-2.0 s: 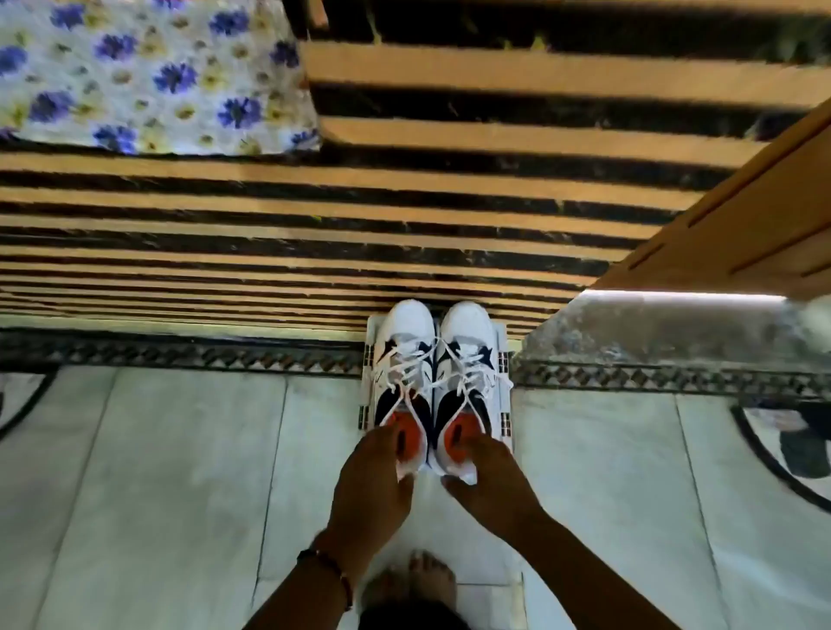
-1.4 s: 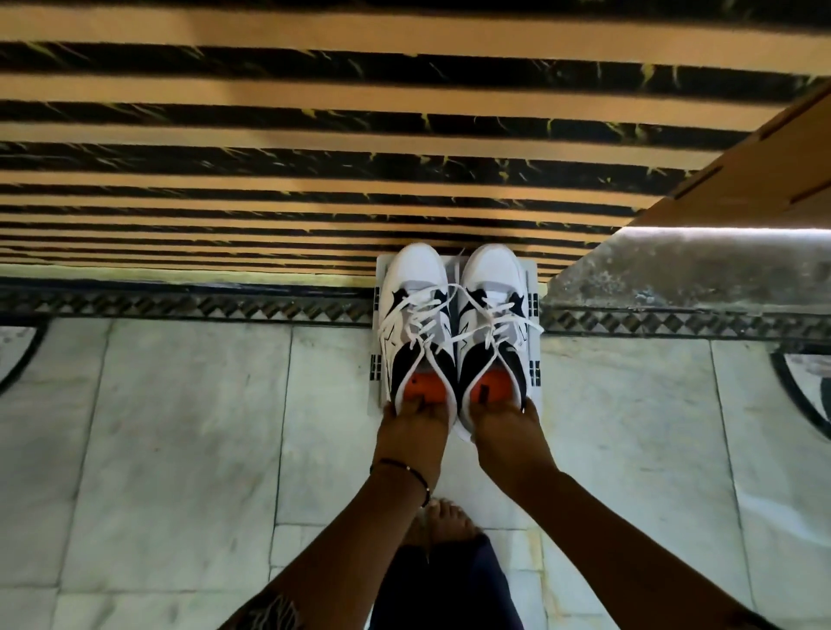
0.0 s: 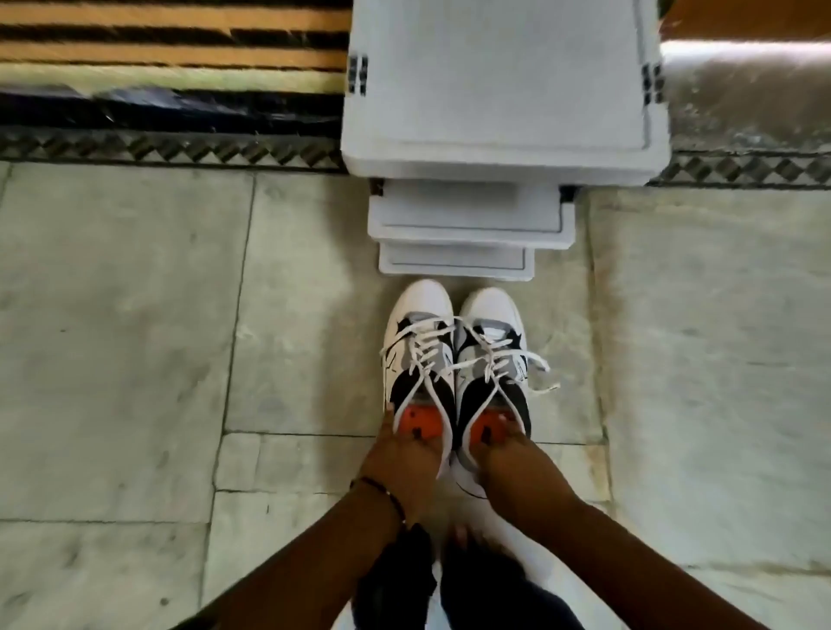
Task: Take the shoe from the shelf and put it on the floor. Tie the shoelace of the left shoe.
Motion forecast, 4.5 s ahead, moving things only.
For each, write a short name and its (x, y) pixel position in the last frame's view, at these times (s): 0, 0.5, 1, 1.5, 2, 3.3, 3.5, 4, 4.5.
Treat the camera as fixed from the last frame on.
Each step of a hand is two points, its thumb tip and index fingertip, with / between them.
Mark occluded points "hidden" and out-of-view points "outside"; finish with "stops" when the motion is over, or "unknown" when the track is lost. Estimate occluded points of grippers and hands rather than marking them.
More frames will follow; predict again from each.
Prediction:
white and black sneaker with orange insole: (419, 374) (422, 380) (419, 405) (416, 421) stops
white and black sneaker with orange insole: (492, 384) (489, 388) (485, 406) (485, 418) stops
left hand: (432, 455)/(431, 410) (425, 489)/(419, 460) (444, 481)/(435, 464) (426, 417)/(414, 401) (395, 404)/(414, 406) (420, 410)/(430, 431) (416, 414)/(430, 428) (404, 400)/(423, 383) (334, 398)/(311, 356)
right hand: (488, 467)/(476, 433) (499, 507)/(491, 469) (466, 485)/(473, 450) (429, 423)/(422, 406) (426, 410)/(416, 387) (429, 403)/(424, 399) (426, 408)/(420, 406) (431, 403)/(433, 402) (499, 371)/(543, 336)

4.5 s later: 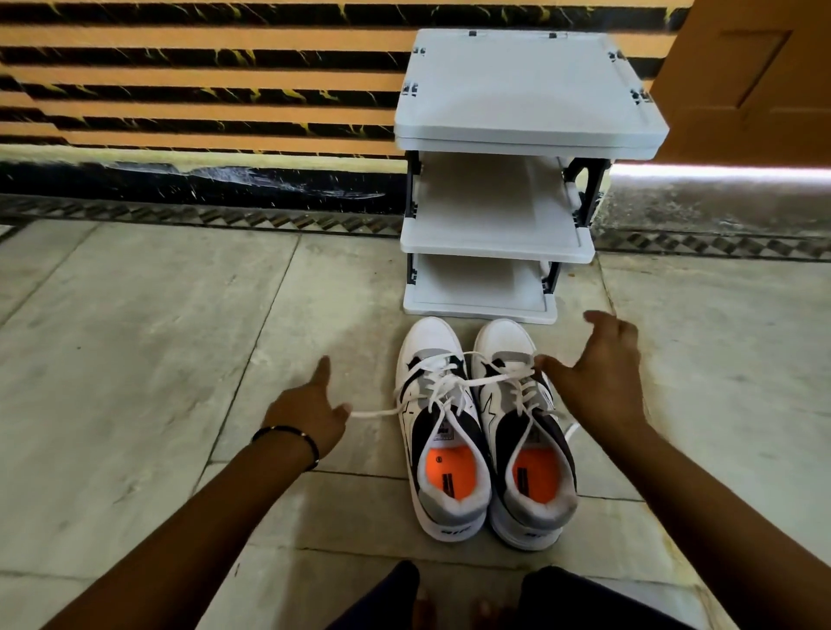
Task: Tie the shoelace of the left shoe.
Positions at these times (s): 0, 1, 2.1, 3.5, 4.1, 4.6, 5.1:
left hand: (347, 400)/(329, 353) (405, 384)/(415, 385) (383, 367)/(402, 397) (427, 408)/(430, 378) (426, 389)/(421, 390) (423, 392)/(425, 381) (434, 404)/(419, 388)
right hand: (536, 360)/(579, 322) (473, 390)/(464, 393) (455, 384)/(454, 401) (440, 402)/(429, 395) (431, 398)/(434, 401) (434, 392)/(424, 392) (440, 399)/(421, 396)

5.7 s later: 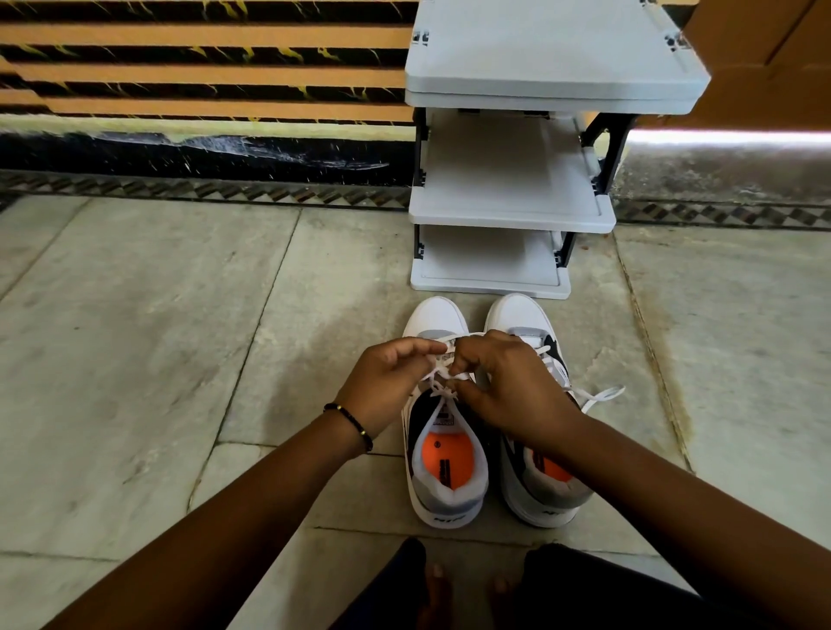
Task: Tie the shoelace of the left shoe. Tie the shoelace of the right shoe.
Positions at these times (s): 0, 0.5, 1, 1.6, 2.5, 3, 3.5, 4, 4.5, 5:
left hand: (433, 354)/(453, 342) (412, 347)/(402, 335) (382, 369)/(351, 357) (521, 447)/(485, 364) (516, 426)/(509, 390) (547, 383)/(539, 399) (574, 338)/(586, 325) (576, 368)/(590, 361) (562, 389)/(540, 394) (554, 317)/(563, 327)
right hand: (451, 381)/(458, 380) (472, 372)/(469, 374) (504, 398)/(503, 402) (549, 375)/(547, 365) (573, 429)/(568, 417) (573, 359)/(569, 361) (547, 353)/(530, 343) (578, 331)/(568, 354) (565, 349)/(571, 368) (583, 313)/(576, 330)

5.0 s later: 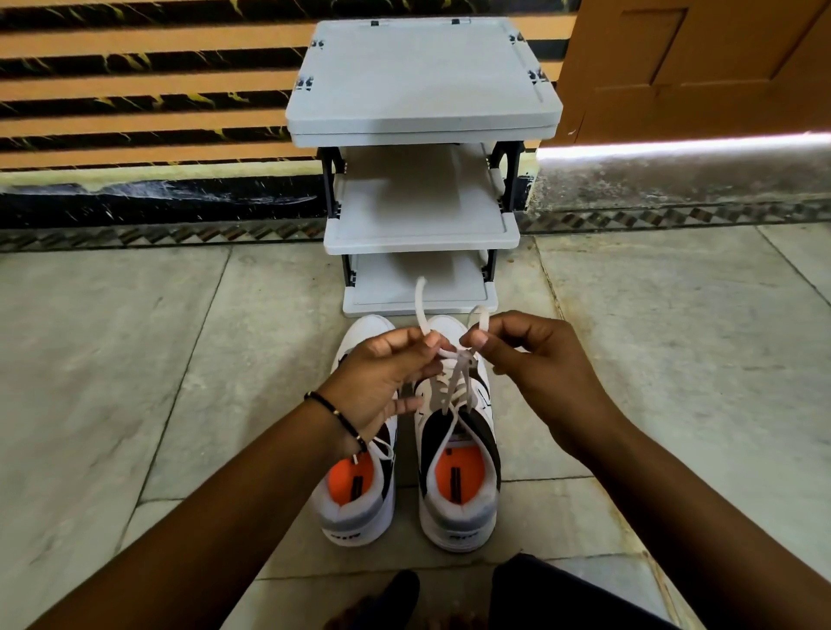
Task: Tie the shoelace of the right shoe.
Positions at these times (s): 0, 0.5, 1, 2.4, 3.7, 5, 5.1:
left hand: (441, 337)/(452, 346) (321, 347)/(331, 355) (413, 390)/(440, 352) (420, 374)/(432, 399) (450, 385)/(449, 393) (443, 383)/(445, 386) (447, 397)/(446, 391)
right hand: (468, 330)/(463, 347) (542, 361)/(545, 390) (483, 412)/(481, 403) (475, 377)/(466, 391) (450, 395)/(439, 388) stops

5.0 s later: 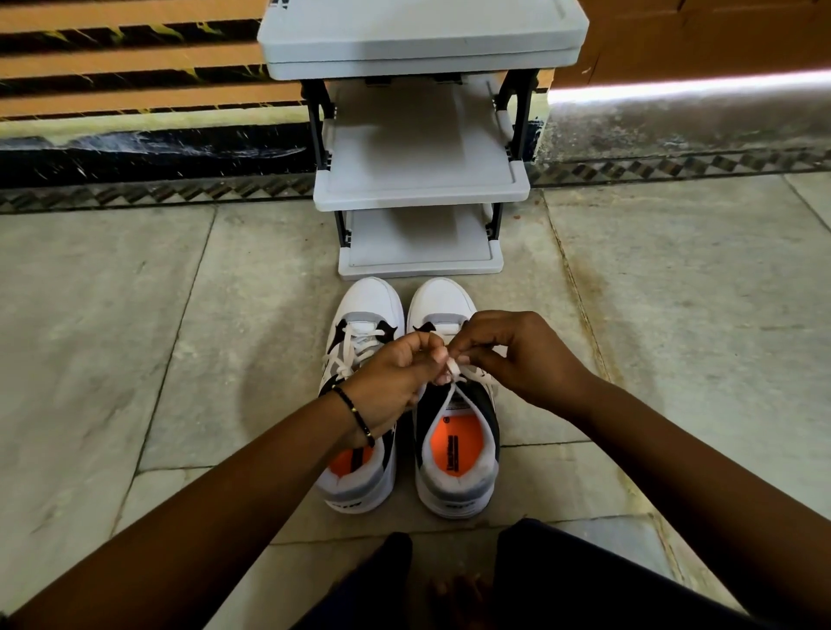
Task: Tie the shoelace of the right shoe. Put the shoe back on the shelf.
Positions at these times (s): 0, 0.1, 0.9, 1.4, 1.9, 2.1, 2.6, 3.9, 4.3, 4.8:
white and black sneaker with orange insole: (360, 395) (360, 395) (360, 395) (360, 395) (360, 395) (360, 395) (366, 404) (357, 233) outside outside
white and black sneaker with orange insole: (452, 397) (452, 397) (452, 397) (452, 397) (452, 397) (452, 397) (444, 406) (502, 105) hidden outside
left hand: (447, 349)/(450, 352) (451, 364)/(450, 357) (435, 342)/(458, 349) (420, 337)/(418, 329) (359, 359)/(384, 357) (377, 357)/(385, 353) (351, 461)/(339, 383) (335, 314)/(310, 219) unknown
right hand: (457, 354)/(444, 353) (456, 358)/(448, 357) (442, 369)/(459, 360) (460, 355)/(457, 339) (506, 381)/(509, 375) (512, 384)/(519, 379) (464, 430)/(464, 393) (549, 335)/(522, 255) outside outside

